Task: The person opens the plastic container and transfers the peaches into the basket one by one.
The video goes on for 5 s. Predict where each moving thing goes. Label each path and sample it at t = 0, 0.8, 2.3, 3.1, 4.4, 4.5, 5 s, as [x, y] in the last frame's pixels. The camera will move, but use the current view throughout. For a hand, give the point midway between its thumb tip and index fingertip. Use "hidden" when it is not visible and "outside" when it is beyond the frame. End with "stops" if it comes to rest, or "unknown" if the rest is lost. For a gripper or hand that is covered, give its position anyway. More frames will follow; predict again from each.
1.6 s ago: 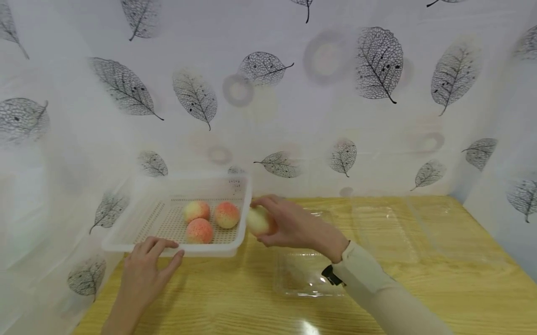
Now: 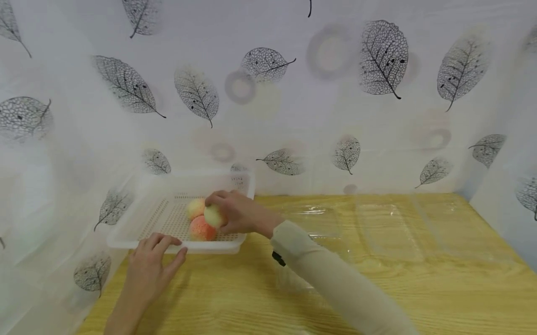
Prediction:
yellow-pink peach: [216, 215] [219, 227] [222, 231] [225, 231] stops
right hand: [211, 220] [212, 230] [217, 229] [220, 233] [238, 237] [244, 241] [292, 271]

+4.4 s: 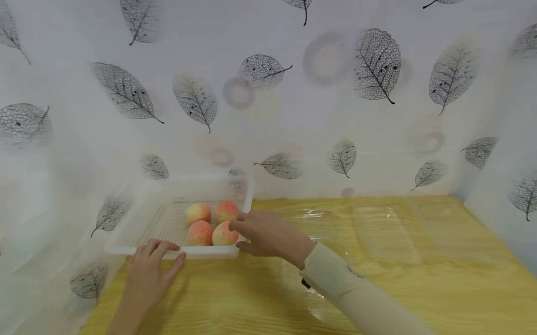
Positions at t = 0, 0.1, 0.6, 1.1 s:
right hand: [237, 241] [242, 244] [290, 273] unknown

